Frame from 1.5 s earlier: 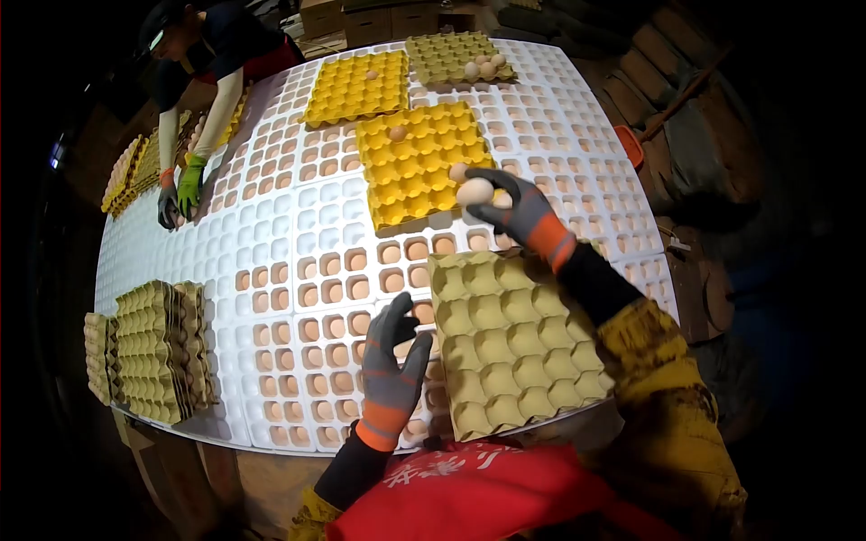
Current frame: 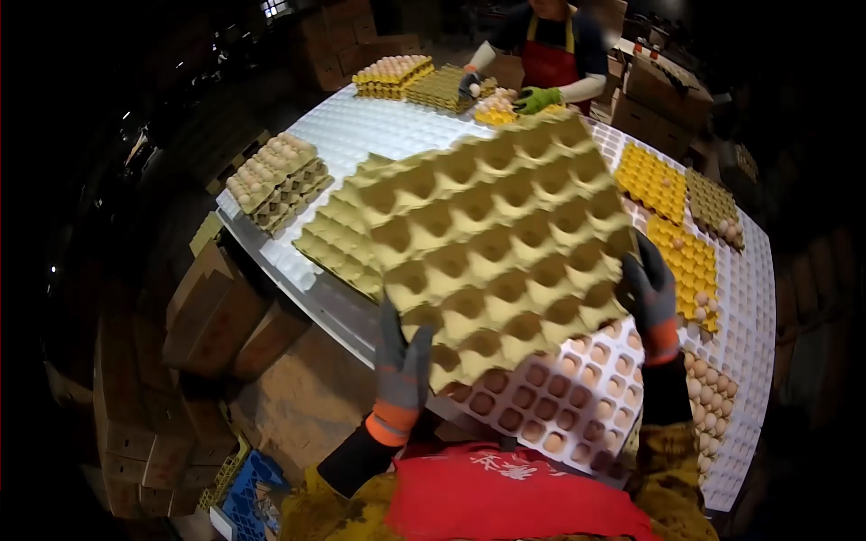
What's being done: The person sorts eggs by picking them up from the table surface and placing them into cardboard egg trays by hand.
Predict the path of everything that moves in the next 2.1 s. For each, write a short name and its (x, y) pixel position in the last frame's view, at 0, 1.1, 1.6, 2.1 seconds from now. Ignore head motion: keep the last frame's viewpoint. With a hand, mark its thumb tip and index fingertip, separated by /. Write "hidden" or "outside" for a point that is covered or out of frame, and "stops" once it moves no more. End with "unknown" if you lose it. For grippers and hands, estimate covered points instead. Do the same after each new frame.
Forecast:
empty olive cardboard egg tray: (494, 246) (248, 141) (260, 146) (372, 167)
left hand: (424, 329)/(394, 287) (244, 212)/(247, 207) (239, 159)/(239, 154) (595, 392)/(599, 388)
right hand: (627, 260)/(627, 233) (410, 149)/(416, 145) (490, 320)/(497, 311) (731, 455)/(736, 449)

